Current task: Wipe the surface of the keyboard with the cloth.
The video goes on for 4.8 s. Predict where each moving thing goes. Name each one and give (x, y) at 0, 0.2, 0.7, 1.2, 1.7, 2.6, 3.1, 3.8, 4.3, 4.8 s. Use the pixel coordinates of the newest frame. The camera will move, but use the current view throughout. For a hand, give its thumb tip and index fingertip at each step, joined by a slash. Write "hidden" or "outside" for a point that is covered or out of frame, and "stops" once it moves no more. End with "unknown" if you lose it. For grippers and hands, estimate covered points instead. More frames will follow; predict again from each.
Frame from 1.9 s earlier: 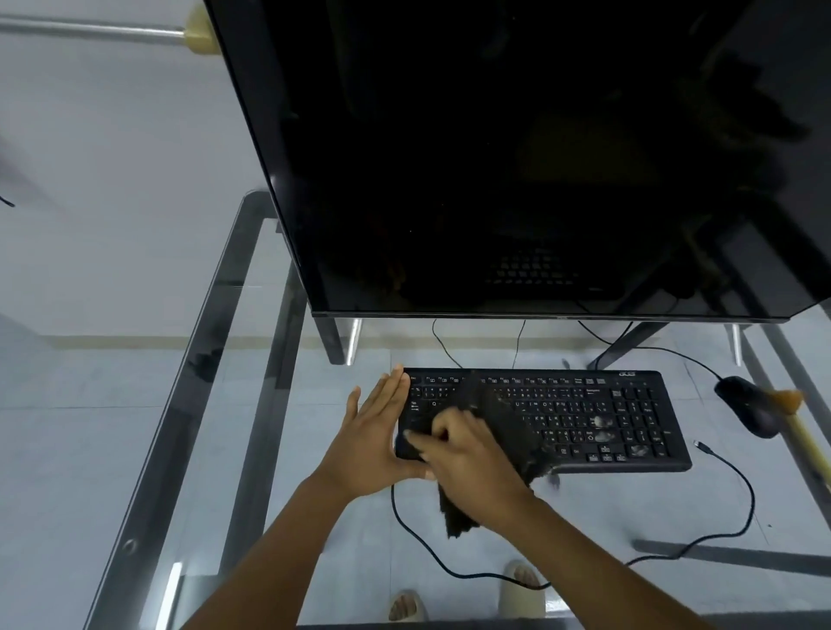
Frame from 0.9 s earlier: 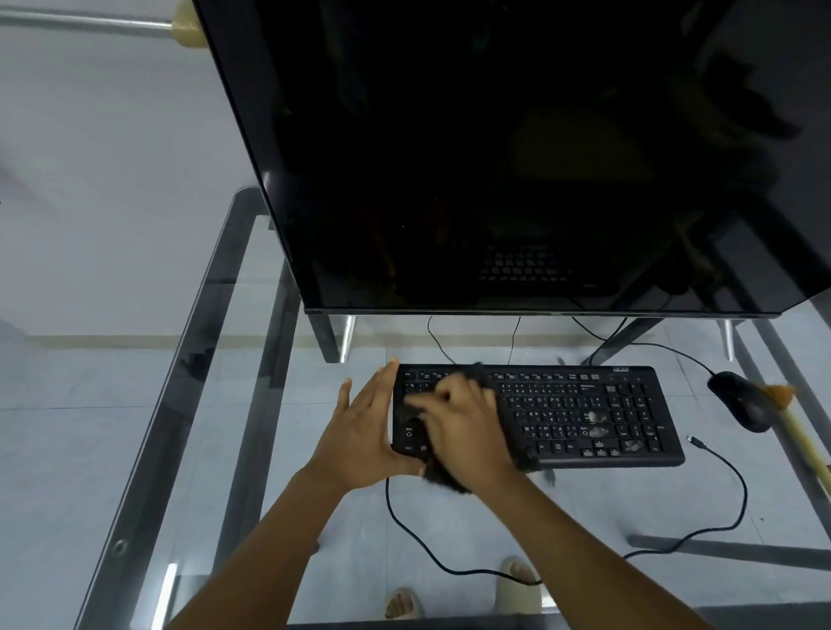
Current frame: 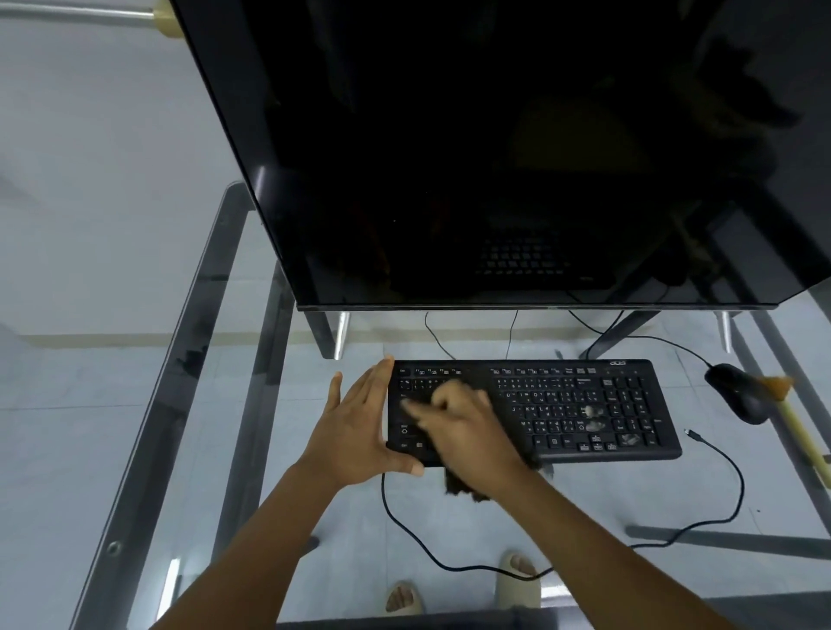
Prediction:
black cleaning cloth: (493, 439) (483, 449) (501, 474) (501, 421) (458, 426) (510, 453) (572, 465) (662, 484) (656, 480) (678, 447)
left hand: (429, 468)/(389, 353) (424, 473)/(389, 354) (424, 470)/(392, 356) (427, 470)/(395, 359) (424, 476)/(389, 358) (424, 474)/(389, 352) (514, 466)/(499, 357) (558, 460)/(540, 349) (579, 456)/(560, 349) (578, 455)/(560, 348)
right hand: (412, 415)/(417, 409) (393, 464)/(423, 457) (417, 458)/(429, 459) (478, 374)/(466, 354) (401, 392)/(392, 392) (463, 408)/(457, 401) unknown

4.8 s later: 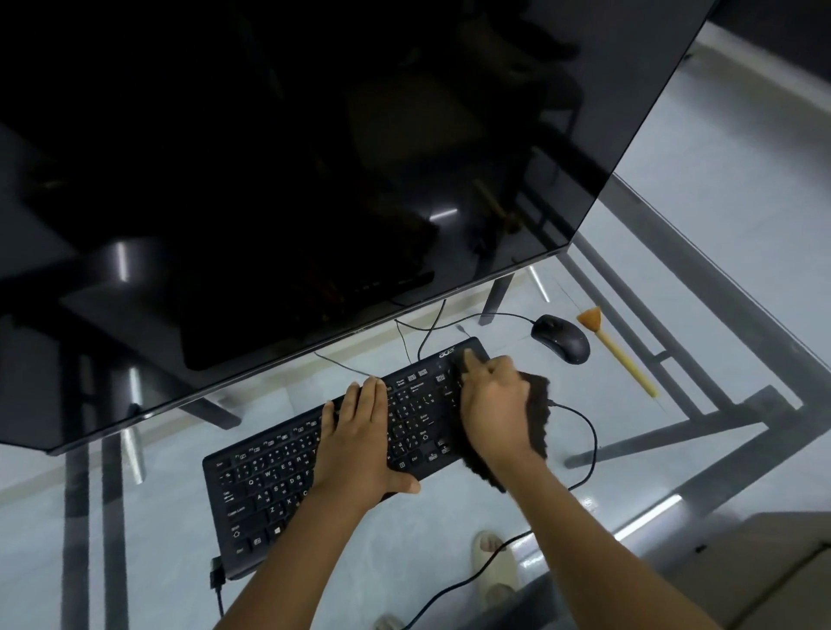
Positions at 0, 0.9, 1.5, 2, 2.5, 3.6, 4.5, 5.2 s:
black cleaning cloth: (513, 422) (498, 397) (507, 394) (532, 399) (543, 424) (524, 397) (477, 405) (398, 431)
left hand: (423, 474)/(376, 371) (423, 476)/(375, 374) (423, 476)/(374, 373) (425, 479)/(374, 375) (423, 481)/(377, 375) (423, 481)/(373, 375) (288, 531)/(190, 457) (274, 552)/(182, 463)
right hand: (472, 383)/(463, 359) (438, 369)/(429, 352) (449, 382)/(436, 357) (488, 370)/(477, 344) (499, 406)/(482, 380) (465, 374)/(454, 355) (401, 399)/(397, 392) (326, 422)/(321, 394)

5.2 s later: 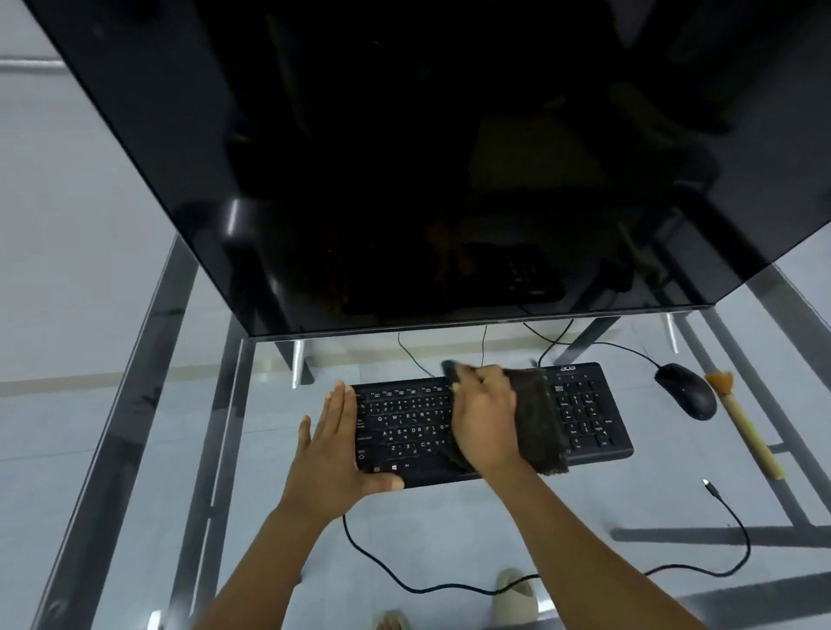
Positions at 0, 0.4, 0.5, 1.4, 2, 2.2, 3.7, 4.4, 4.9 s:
black cleaning cloth: (522, 418) (470, 410) (480, 411) (453, 446) (433, 439) (444, 429) (595, 473) (631, 443) (588, 424)
left hand: (408, 478)/(344, 381) (383, 484)/(345, 379) (380, 487)/(347, 380) (371, 494)/(341, 380) (372, 499)/(341, 377) (374, 497)/(337, 375) (499, 482)/(484, 378) (535, 457)/(509, 355) (540, 459)/(508, 356)
right hand: (459, 390)/(458, 365) (392, 411)/(385, 387) (418, 386)/(414, 364) (384, 474)/(357, 442) (364, 439)/(339, 426) (384, 395)/(375, 379) (562, 424)/(558, 402) (596, 391)/(592, 378) (612, 376)/(627, 356)

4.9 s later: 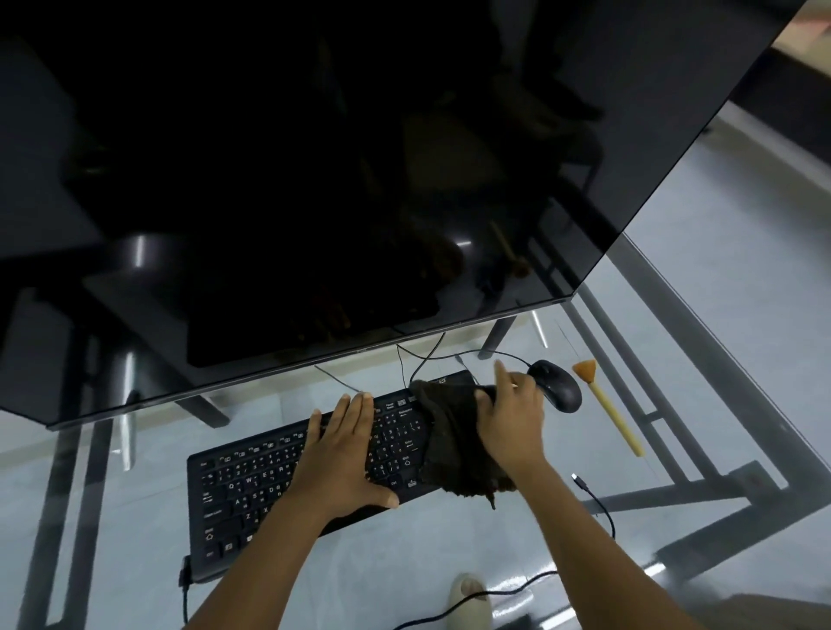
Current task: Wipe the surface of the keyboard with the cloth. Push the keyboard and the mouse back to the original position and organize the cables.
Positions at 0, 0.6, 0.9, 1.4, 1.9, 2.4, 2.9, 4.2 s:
black cleaning cloth: (465, 439) (606, 415) (702, 407) (670, 384) (653, 381) stops
black keyboard: (340, 470) (340, 470) (340, 470) (340, 470) (340, 470) (351, 461) (354, 459) (331, 405)
black wired mouse: (556, 386) (556, 386) (556, 386) (556, 386) (556, 386) (556, 386) (556, 386) (533, 370)
left hand: (404, 495)/(366, 389) (593, 369)/(579, 374) (662, 386)/(642, 386) (647, 401)/(630, 355) (501, 383)/(460, 341) (271, 470)/(215, 440) (231, 492)/(197, 505) (412, 420)/(389, 385)
right hand: (476, 389)/(492, 364) (626, 363)/(630, 365) (704, 363)/(706, 363) (653, 390)/(650, 372) (548, 382)/(549, 352) (434, 431)/(441, 394) (462, 413)/(484, 414) (529, 377)/(537, 349)

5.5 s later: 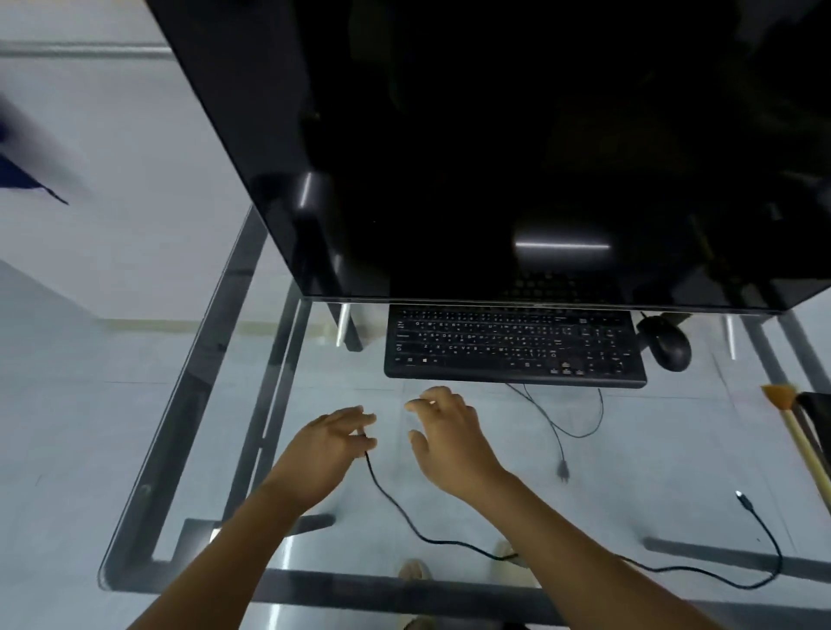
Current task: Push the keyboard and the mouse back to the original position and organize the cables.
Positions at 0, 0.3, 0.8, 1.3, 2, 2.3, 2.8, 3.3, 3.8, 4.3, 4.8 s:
loose black cable: (513, 557) (420, 404) (583, 272) (492, 195) (508, 103) (490, 161) (485, 82) (530, 215) (694, 384) (652, 399) (669, 400)
left hand: (343, 475)/(367, 457) (371, 396)/(376, 393) (591, 257)/(608, 327) outside outside outside/(563, 147) outside (501, 101)/(571, 183) (714, 362)/(731, 392) (665, 394)/(656, 390) (684, 369)/(654, 382)
right hand: (412, 426)/(407, 398) (398, 428)/(396, 413) (601, 216)/(565, 230) (585, 182)/(549, 187) (574, 97)/(565, 134) (577, 92)/(575, 109) outside/(546, 62) (633, 225)/(608, 267) (805, 381)/(770, 390) (712, 433)/(719, 407) (730, 389)/(717, 375)

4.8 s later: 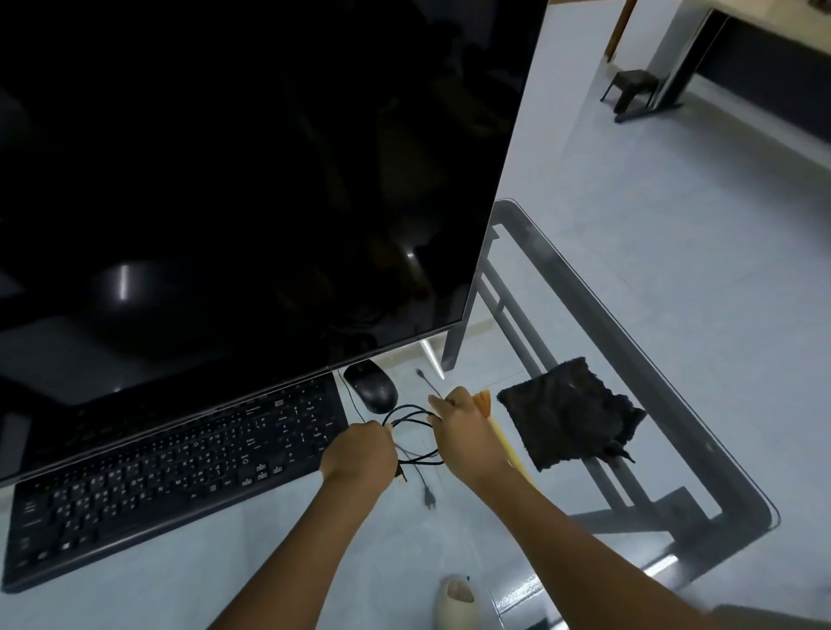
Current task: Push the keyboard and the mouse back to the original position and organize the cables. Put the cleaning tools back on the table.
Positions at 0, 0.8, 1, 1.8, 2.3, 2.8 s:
black cleaning cloth: (571, 414) (562, 409) (565, 411) outside outside outside
yellow cleaning brush: (504, 442) (514, 445) (514, 447) (827, 50) outside outside
left hand: (383, 419)/(372, 437) (497, 404)/(478, 408) (499, 406)/(487, 411) (733, 27)/(714, 90) outside outside
right hand: (435, 419)/(428, 404) (558, 386)/(594, 358) (558, 389)/(582, 377) outside outside outside

